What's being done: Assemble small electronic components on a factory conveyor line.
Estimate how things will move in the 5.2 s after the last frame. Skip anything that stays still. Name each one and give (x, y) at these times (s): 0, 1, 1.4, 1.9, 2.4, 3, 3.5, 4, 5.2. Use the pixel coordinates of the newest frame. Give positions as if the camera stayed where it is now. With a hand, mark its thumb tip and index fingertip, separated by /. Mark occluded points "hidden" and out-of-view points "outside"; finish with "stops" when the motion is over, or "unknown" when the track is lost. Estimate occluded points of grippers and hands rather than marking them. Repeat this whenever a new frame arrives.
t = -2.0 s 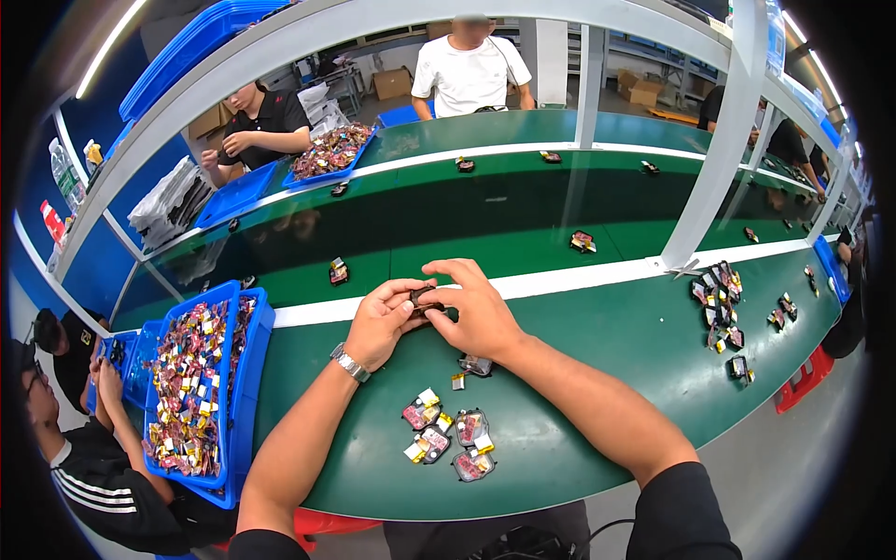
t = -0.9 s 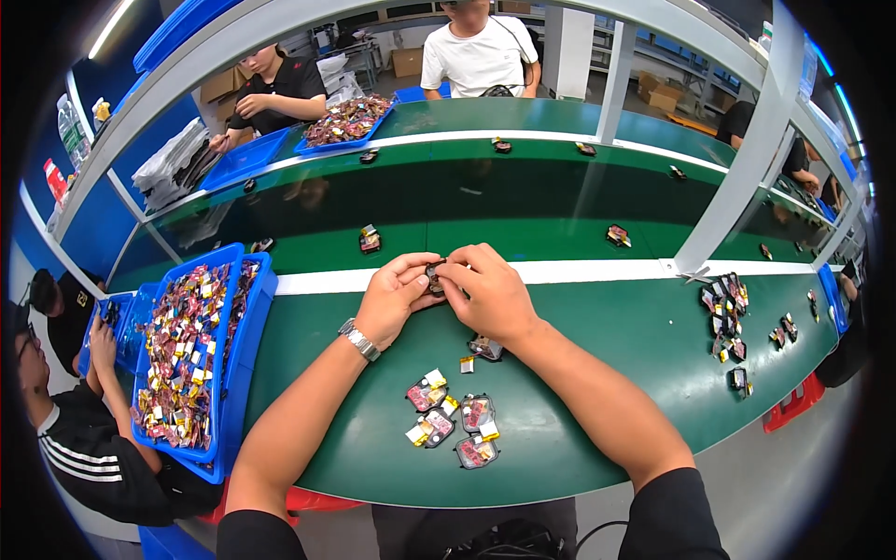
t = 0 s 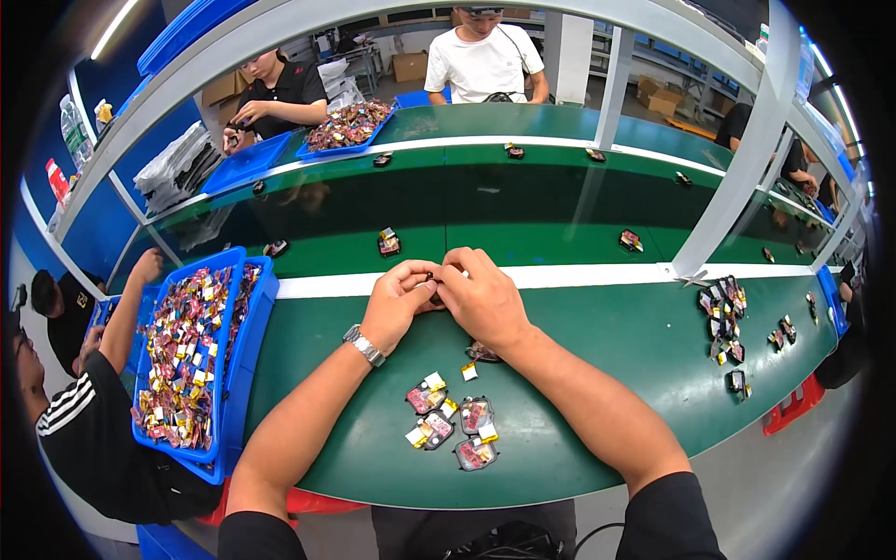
black casing with red circuit board: (435, 290) (519, 233) (558, 237) stops
black casing with red circuit board: (389, 242) (393, 240) (387, 242) (435, 285) (435, 286) (415, 290) (405, 285) (430, 292) (413, 276)
left hand: (432, 283)/(439, 268) (384, 258)/(393, 234) (390, 254)/(392, 243) (427, 293)/(434, 266) (431, 298)/(439, 269) (414, 301)/(417, 271) (404, 293)/(407, 274) (424, 293)/(434, 273) (403, 281)/(404, 262)
right hand: (446, 286)/(446, 278) (509, 240)/(521, 219) (473, 252)/(476, 226) (447, 293)/(441, 272) (451, 296)/(447, 285) (427, 301)/(426, 298) (416, 313)/(414, 305) (439, 300)/(438, 295) (420, 301)/(416, 297)

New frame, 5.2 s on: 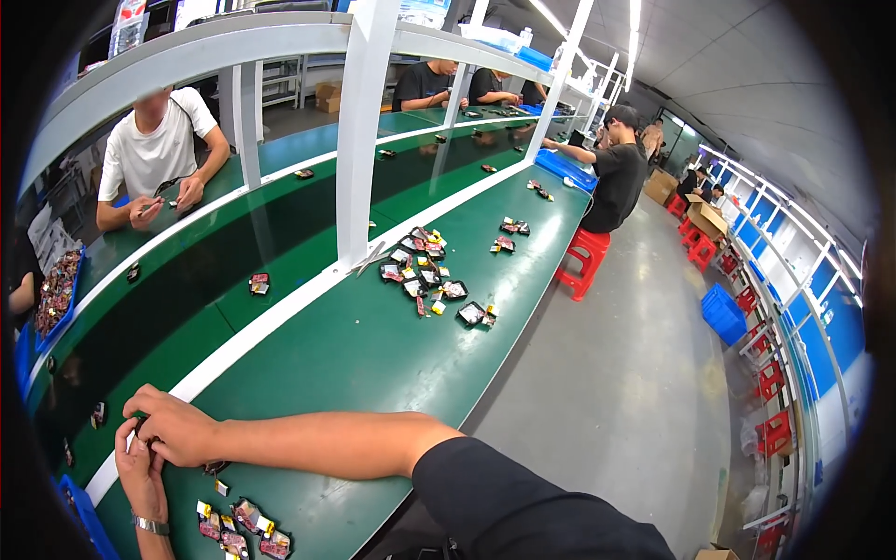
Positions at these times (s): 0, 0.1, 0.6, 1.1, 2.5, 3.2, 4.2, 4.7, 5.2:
black casing with red circuit board: (139, 428) (140, 427) (142, 432) (143, 428) (143, 437) (148, 434) (199, 349) (227, 313) (227, 313)
black casing with red circuit board: (98, 414) (98, 414) (98, 414) (98, 414) (98, 414) (98, 414) (139, 369) (145, 373) (135, 411)
left hand: (138, 437)/(132, 417) (140, 440)/(134, 420) (146, 438)/(144, 417) (145, 437)/(142, 416) (146, 435)/(142, 414) (149, 433)/(147, 413) (140, 378)/(131, 369) (141, 391)/(129, 370) (159, 412)/(150, 385)
right hand: (156, 447)/(152, 446) (156, 446)/(151, 443) (161, 436)/(153, 431) (160, 435)/(150, 433) (157, 434)/(146, 430) (163, 437)/(158, 427) (175, 353)/(172, 326) (163, 364)/(157, 348) (169, 378)/(166, 372)

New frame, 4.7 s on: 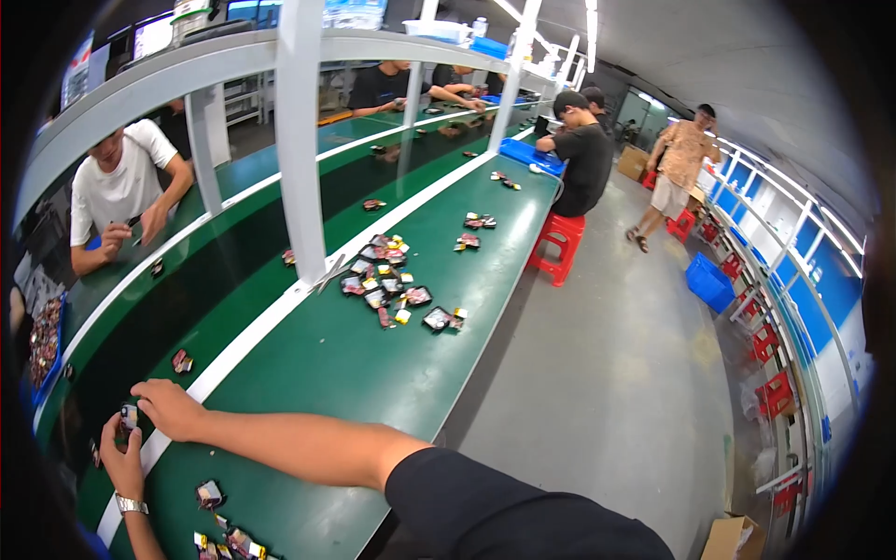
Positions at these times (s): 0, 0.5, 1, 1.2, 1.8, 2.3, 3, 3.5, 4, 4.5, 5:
black casing with red circuit board: (129, 417) (119, 458) (125, 470) (124, 462) (136, 453) (139, 447) (139, 459) (118, 467) stops
left hand: (131, 434)/(118, 414) (148, 453)/(136, 427) (138, 445)/(139, 428) (136, 442)/(137, 425) (128, 451)/(139, 435) (128, 444)/(131, 423) (143, 452)/(138, 434) (148, 453)/(134, 442) (155, 454)/(148, 433) (154, 456)/(144, 435) (151, 456)/(141, 430)
right hand: (145, 405)/(138, 390) (152, 418)/(149, 413) (151, 426)/(145, 424) (153, 417)/(140, 413) (148, 448)/(140, 439) (145, 438)/(146, 427) (142, 446)/(131, 438) (150, 433)/(144, 432) (153, 442)/(140, 427) (152, 438)/(147, 433) (157, 451)/(145, 443)

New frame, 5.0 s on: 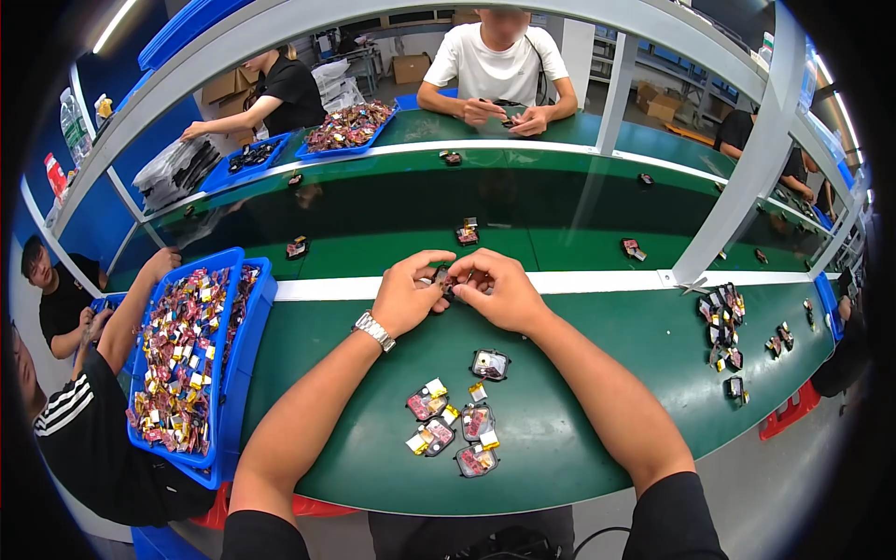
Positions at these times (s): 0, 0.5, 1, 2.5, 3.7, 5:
black casing with red circuit board: (447, 283) (447, 278) (452, 286) (447, 278) (435, 267) (466, 282)
left hand: (441, 286)/(451, 260) (448, 289)/(454, 259) (444, 283)/(450, 267) (436, 280)/(441, 262) (425, 267)/(426, 253) (450, 275)/(460, 265)

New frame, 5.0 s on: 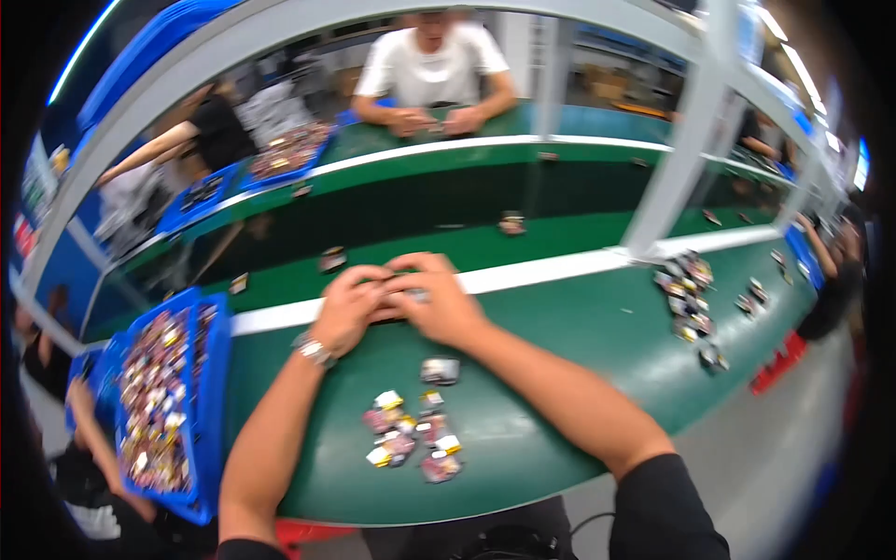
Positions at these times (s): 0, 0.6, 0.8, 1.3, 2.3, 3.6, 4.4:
black casing with red circuit board: (393, 293) (358, 284) (361, 283) (372, 278) (376, 288) (388, 288) (394, 299)
black casing with red circuit board: (512, 223) (512, 223) (512, 223) (512, 223) (512, 223) (567, 213) (478, 353)
left hand: (376, 289)/(386, 277) (345, 285)/(343, 271) (347, 286)/(345, 271) (359, 288)/(362, 272) (367, 287)/(372, 272) (373, 286)/(373, 280) (379, 290)/(380, 289)
right hand: (395, 299)/(389, 291) (366, 302)/(358, 298) (366, 299)/(360, 296) (378, 301)/(372, 289) (387, 291)/(382, 282) (555, 219)/(573, 200) (393, 301)/(391, 287)

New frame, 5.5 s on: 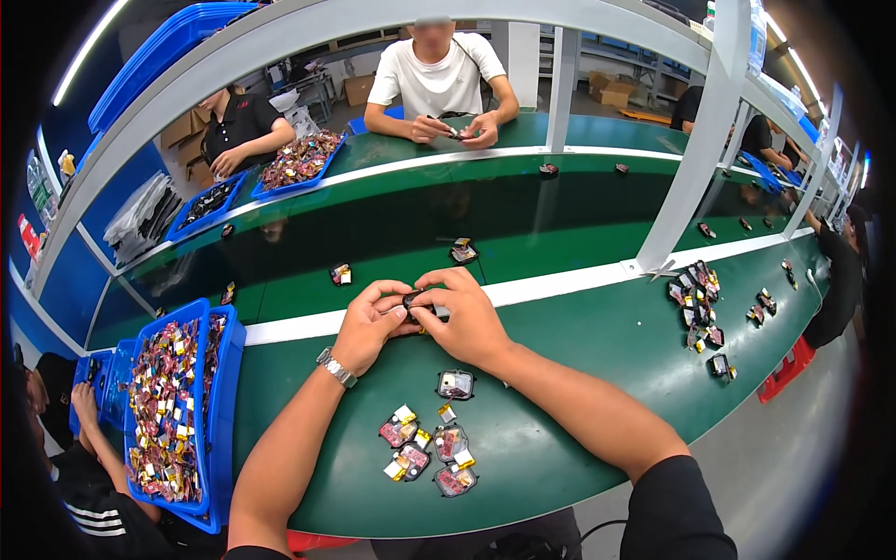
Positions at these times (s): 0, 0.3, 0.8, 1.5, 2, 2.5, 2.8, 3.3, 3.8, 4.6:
left hand: (404, 309)/(409, 289) (407, 307)/(409, 289) (391, 301)/(389, 286) (390, 305)/(400, 292) (394, 300)/(404, 286) (397, 300)/(406, 287) (400, 301)/(409, 287) (404, 304)/(408, 286) (410, 308)/(411, 286) (410, 311)/(413, 291)
right hand: (421, 312)/(420, 305) (418, 316)/(417, 306) (407, 314)/(405, 309) (414, 328)/(401, 309) (415, 317)/(406, 306) (421, 306)/(423, 300) (419, 305)/(422, 299) (420, 309)/(421, 301) (422, 306)/(424, 299) (422, 305)/(425, 292)

